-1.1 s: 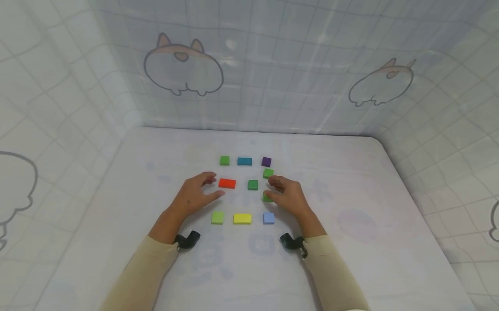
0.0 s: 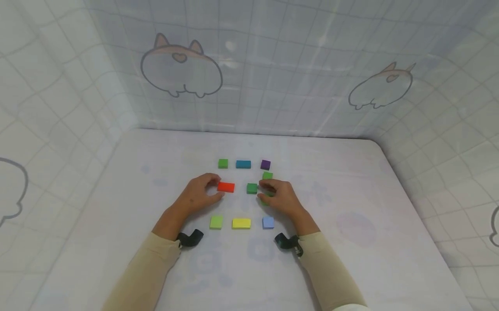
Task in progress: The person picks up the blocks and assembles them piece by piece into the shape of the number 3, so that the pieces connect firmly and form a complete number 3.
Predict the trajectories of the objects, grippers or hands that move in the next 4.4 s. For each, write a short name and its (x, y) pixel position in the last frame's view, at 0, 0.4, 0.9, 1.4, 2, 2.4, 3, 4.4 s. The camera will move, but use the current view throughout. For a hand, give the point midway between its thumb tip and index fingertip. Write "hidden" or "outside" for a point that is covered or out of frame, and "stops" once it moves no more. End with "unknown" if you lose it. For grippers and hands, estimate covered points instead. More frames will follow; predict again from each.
red rectangular block: (226, 187) (226, 187) (228, 187) (230, 188) (234, 188) stops

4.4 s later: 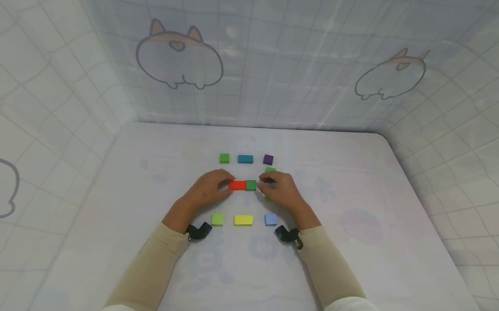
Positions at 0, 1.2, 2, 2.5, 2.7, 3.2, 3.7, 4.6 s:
green square block: (271, 171) (271, 171) (268, 173) (264, 174) (263, 174) (261, 175) stops
right hand: (251, 184) (269, 171) (266, 174) (262, 176) (261, 176) (258, 176) stops

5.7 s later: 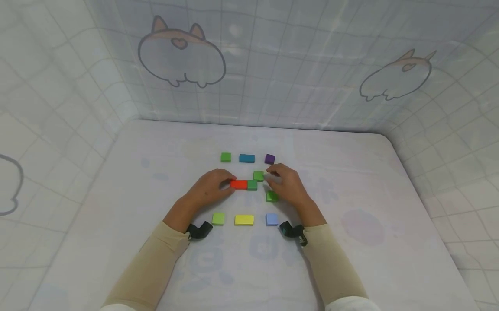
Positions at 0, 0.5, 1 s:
right hand: (259, 176) (267, 191) (270, 196)

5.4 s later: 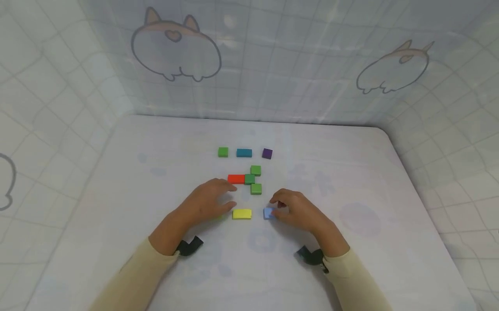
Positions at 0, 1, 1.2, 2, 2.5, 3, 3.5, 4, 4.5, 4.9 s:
light blue square block: (269, 213) (263, 213) (261, 211) (256, 207) (255, 206) (255, 205) stops
left hand: (228, 200) (236, 218) (235, 217) (235, 215) (235, 214) (234, 212) (234, 211) stops
right hand: (265, 211) (257, 216) (256, 215) (252, 212) (252, 212) (252, 211) stops

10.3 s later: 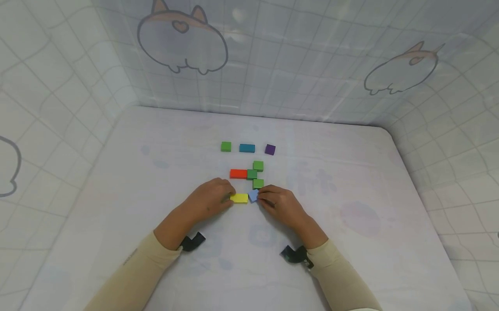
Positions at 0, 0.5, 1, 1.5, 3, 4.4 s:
left hand: (226, 201) (226, 201) (227, 202) (227, 202) (227, 202) (216, 203)

